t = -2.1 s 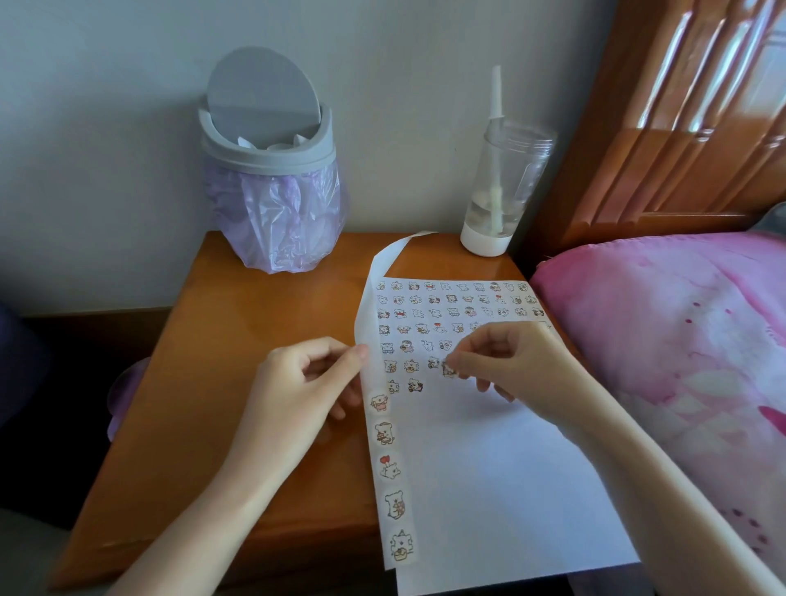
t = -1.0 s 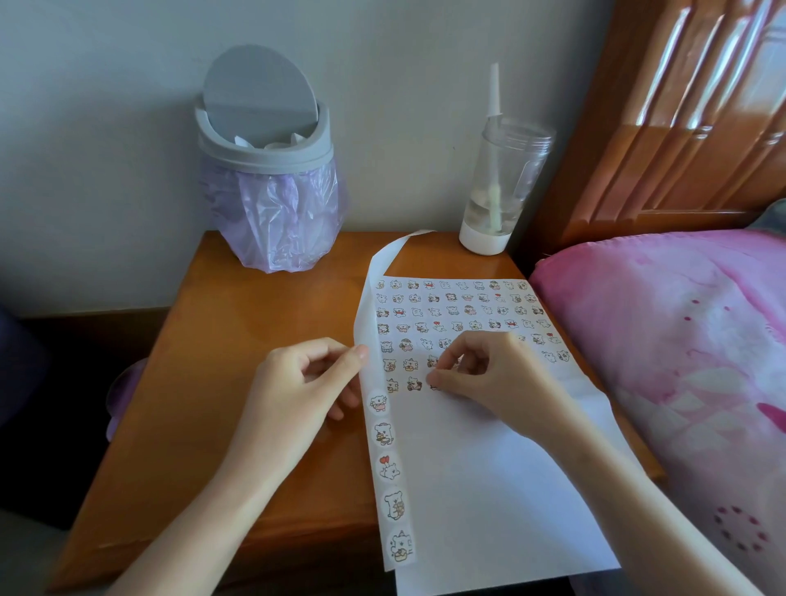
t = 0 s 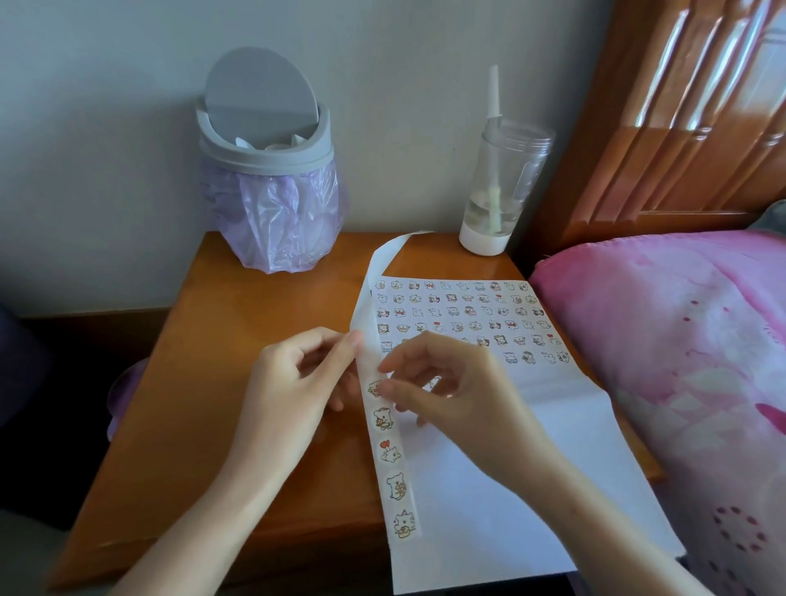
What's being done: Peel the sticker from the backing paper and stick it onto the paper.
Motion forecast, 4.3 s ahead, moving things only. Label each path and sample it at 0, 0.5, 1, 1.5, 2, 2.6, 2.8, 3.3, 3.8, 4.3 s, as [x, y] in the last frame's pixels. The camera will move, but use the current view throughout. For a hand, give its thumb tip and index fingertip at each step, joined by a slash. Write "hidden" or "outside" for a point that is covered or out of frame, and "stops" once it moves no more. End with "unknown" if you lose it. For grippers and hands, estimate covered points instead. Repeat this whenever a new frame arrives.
long white backing paper strip: [367, 348] [368, 336] [371, 342] [371, 345] [371, 345] [372, 344] [372, 344] [368, 332] [367, 328] [375, 336]
cartoon cat sticker with pink detail: [375, 388] [388, 377] [434, 338] [460, 380] stops
brown cartoon cat sticker: [383, 419] [397, 404] [395, 408] [397, 411] [396, 411] [396, 412] [396, 412] [394, 397] [397, 385] [397, 386]
cat sticker with red heart: [389, 451] [406, 435] [404, 437] [405, 442] [406, 441] [406, 443] [406, 443] [405, 425] [408, 414] [406, 415]
tall cartoon cat sticker: [397, 487] [417, 467] [412, 472] [416, 474] [416, 474] [415, 475] [416, 475] [418, 456] [419, 443] [419, 445]
cat sticker with party hat: [404, 524] [428, 501] [423, 507] [427, 510] [427, 509] [428, 509] [428, 509] [431, 489] [430, 474] [429, 477]
left hand: [361, 331]/[371, 363] [379, 344]/[385, 379] [376, 347]/[383, 374] [374, 356]/[382, 381] [373, 354]/[382, 378] [375, 354]/[382, 377] [373, 354]/[383, 379] [370, 340]/[380, 367] [382, 340]/[397, 381] [394, 354]/[392, 385]
right hand: [374, 385]/[378, 376] [390, 374]/[389, 368] [433, 342]/[435, 342] [455, 370]/[459, 374] [452, 370]/[456, 374] [440, 373]/[454, 356] [453, 363]/[455, 354] [410, 366]/[411, 365] [402, 381]/[398, 372] [401, 384]/[401, 377]

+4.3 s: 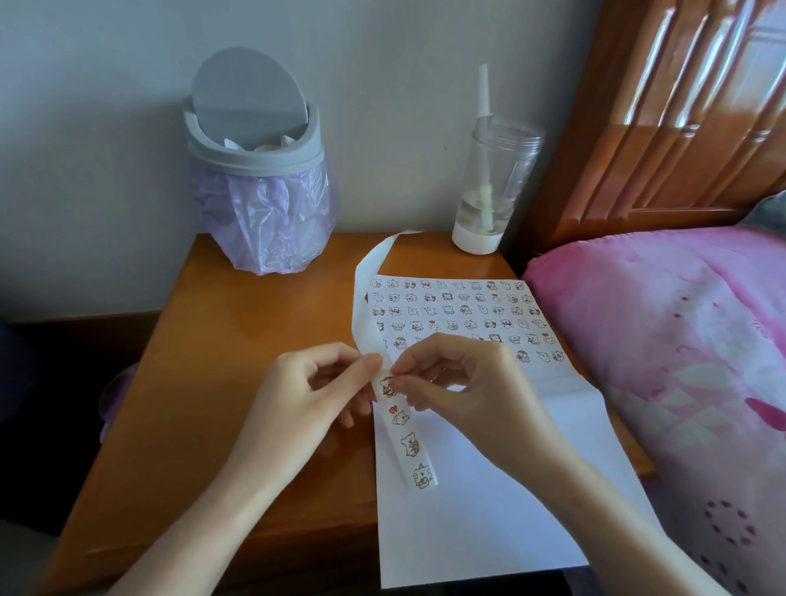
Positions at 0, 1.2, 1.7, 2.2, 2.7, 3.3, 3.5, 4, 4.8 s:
long white backing paper strip: [366, 337] [374, 355] [374, 356] [374, 356] [374, 357] [359, 328] [357, 325] [359, 333] [371, 348]
brown cartoon cat sticker: [388, 386] [475, 377] [472, 379] [470, 379] [469, 379] hidden hidden hidden [470, 379]
cat sticker with red heart: [398, 415] [397, 431] [397, 432] [398, 434] [397, 434] [386, 397] [387, 391] [389, 394] [497, 361]
tall cartoon cat sticker: [410, 445] [405, 463] [406, 464] [405, 466] [406, 465] [397, 427] stops
cat sticker with party hat: [421, 477] [414, 498] [414, 498] [414, 499] [414, 500] [409, 457] [412, 450] [411, 452] [412, 458]
left hand: [385, 354]/[384, 386] [383, 371]/[394, 388] [384, 371]/[395, 389] [386, 375]/[397, 387] [385, 376]/[396, 387] [363, 339]/[375, 364] [364, 334]/[384, 373] [387, 360]/[391, 391] [382, 366]/[392, 391]
right hand: [392, 384]/[393, 377] [468, 364]/[473, 372] [463, 366]/[467, 372] [455, 372]/[470, 365] [464, 375]/[474, 366] [394, 393]/[390, 379] [396, 388]/[391, 378] [389, 386]/[388, 383] [497, 355]/[496, 363]

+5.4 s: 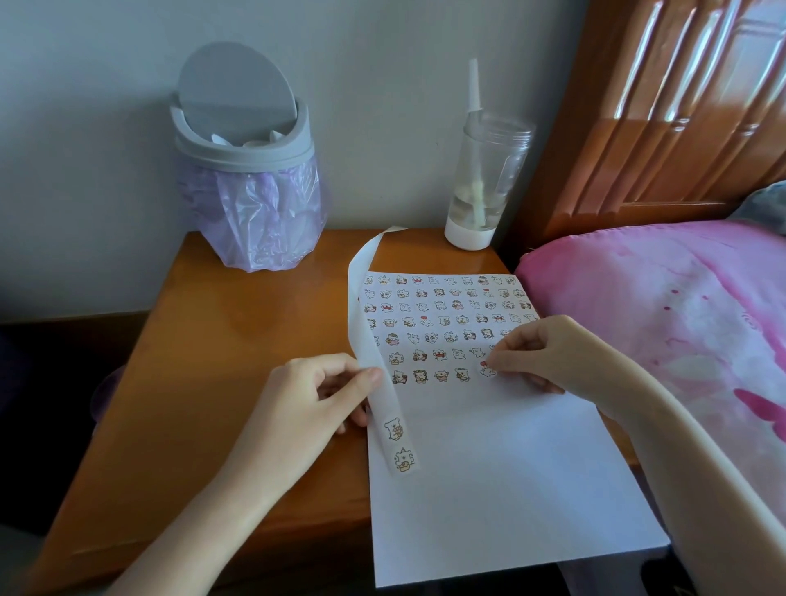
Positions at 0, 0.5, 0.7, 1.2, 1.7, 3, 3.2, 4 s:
long white backing paper strip: [364, 347] [363, 346] [363, 346] [363, 346] [363, 346] [346, 325] [347, 326] [361, 340]
tall cartoon cat sticker: [394, 429] [394, 428] [394, 428] [393, 429] [394, 431] [387, 392] [385, 392] [491, 343]
cat sticker with party hat: [404, 460] [404, 459] [404, 459] [403, 460] [404, 462] [399, 415] [398, 418] [402, 434]
left hand: [379, 370]/[388, 386] [381, 372]/[389, 383] [380, 370]/[388, 381] [380, 369]/[389, 384] [382, 372]/[388, 388] [377, 348]/[380, 391] [377, 352]/[381, 389] [376, 366]/[385, 392]
right hand: [480, 362]/[486, 368] [478, 364]/[484, 368] [478, 366]/[485, 371] [476, 365]/[484, 369] [477, 361]/[488, 349] [391, 388]/[388, 379] [392, 388]/[387, 382] [487, 342]/[490, 343]

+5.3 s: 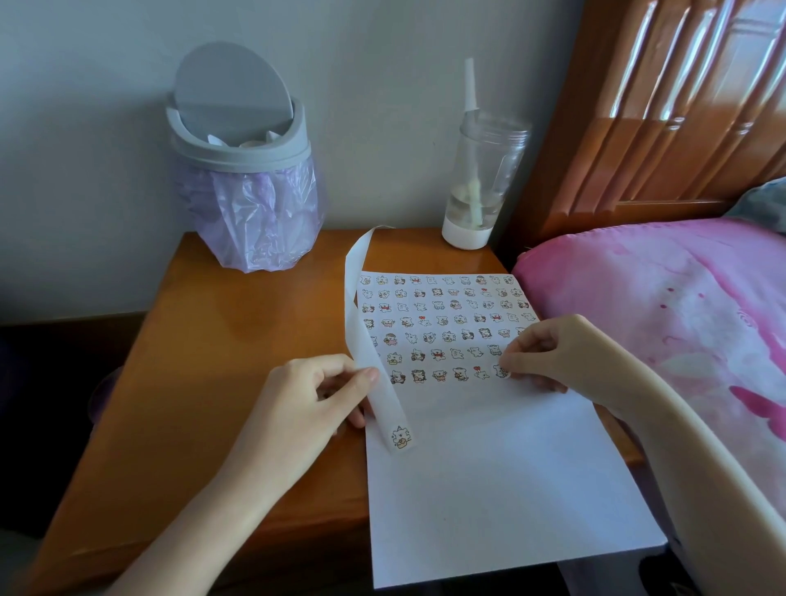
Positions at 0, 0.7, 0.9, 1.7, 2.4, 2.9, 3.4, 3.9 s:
long white backing paper strip: [359, 343] [358, 343] [357, 342] [348, 329] [341, 322] [346, 324] [352, 330] [356, 333]
cat sticker with party hat: [400, 437] [400, 438] [401, 438] [398, 412] [390, 394] [391, 395] [533, 343] [526, 367]
left hand: [376, 369]/[385, 387] [375, 369]/[381, 397] [377, 370]/[381, 394] [364, 344]/[371, 383] [386, 358]/[386, 388] [384, 358]/[384, 390] [377, 368]/[386, 389] [379, 373]/[385, 394]
right hand: [498, 362]/[501, 366] [488, 367]/[503, 367] [483, 371]/[506, 354] [396, 387]/[396, 377] [396, 385]/[388, 377] [391, 384]/[393, 388] [529, 340]/[531, 352] [519, 363]/[521, 369]

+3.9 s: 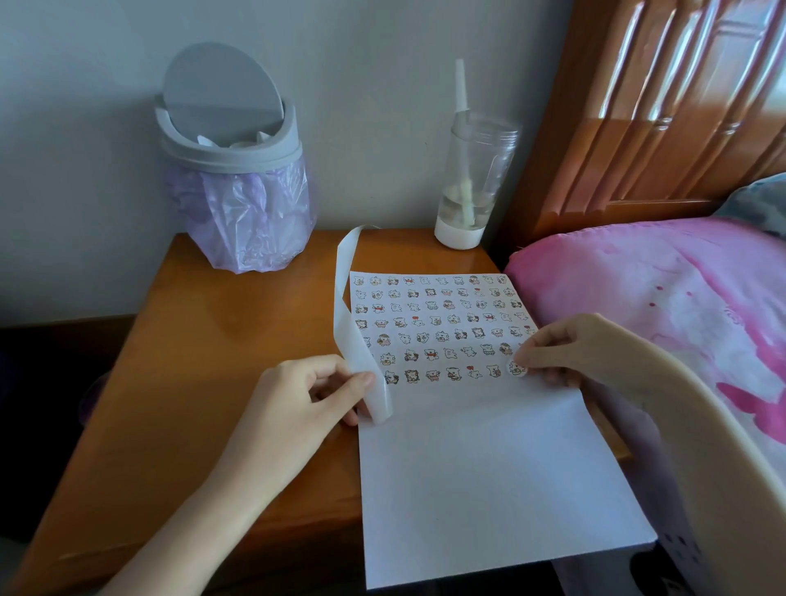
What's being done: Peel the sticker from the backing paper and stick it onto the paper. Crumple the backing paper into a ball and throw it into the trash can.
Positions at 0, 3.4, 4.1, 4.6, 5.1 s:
long white backing paper strip: [348, 333] [291, 319] [288, 328] [284, 360] [240, 332]
cat sticker with party hat: [517, 366] hidden [534, 377] stops
left hand: [370, 374]/[376, 394] [248, 335]/[250, 330] [250, 322]/[244, 251] [283, 331]/[279, 333] [201, 295]/[195, 305]
right hand: [510, 362]/[513, 368] [330, 251]/[387, 245] [320, 339]/[282, 332] [302, 322]/[290, 293] [294, 347]/[284, 318]

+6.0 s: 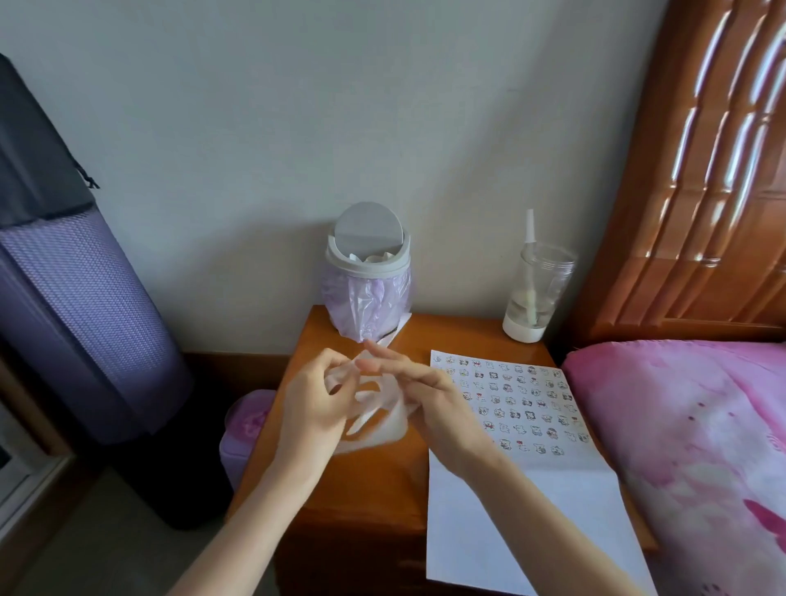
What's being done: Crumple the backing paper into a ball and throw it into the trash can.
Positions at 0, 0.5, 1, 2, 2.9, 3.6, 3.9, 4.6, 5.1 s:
long white backing paper strip: [375, 406] [380, 420] [373, 432] [351, 399] [381, 405] [361, 398] [357, 399] [354, 385] [363, 369]
left hand: [360, 360]/[354, 366] [386, 364]/[371, 350] [347, 380]/[362, 373] [314, 348]/[315, 330] [400, 384]/[386, 367] [366, 355]/[354, 355] [356, 365]/[343, 358] [344, 323]/[350, 352] [354, 338]/[371, 332]
right hand: [400, 389]/[359, 363] [382, 382]/[371, 364] [376, 382]/[361, 372] [336, 427]/[363, 362] [394, 392]/[390, 376] [390, 403]/[377, 397] [388, 403]/[353, 384] [355, 394]/[341, 417] [350, 377]/[337, 358]

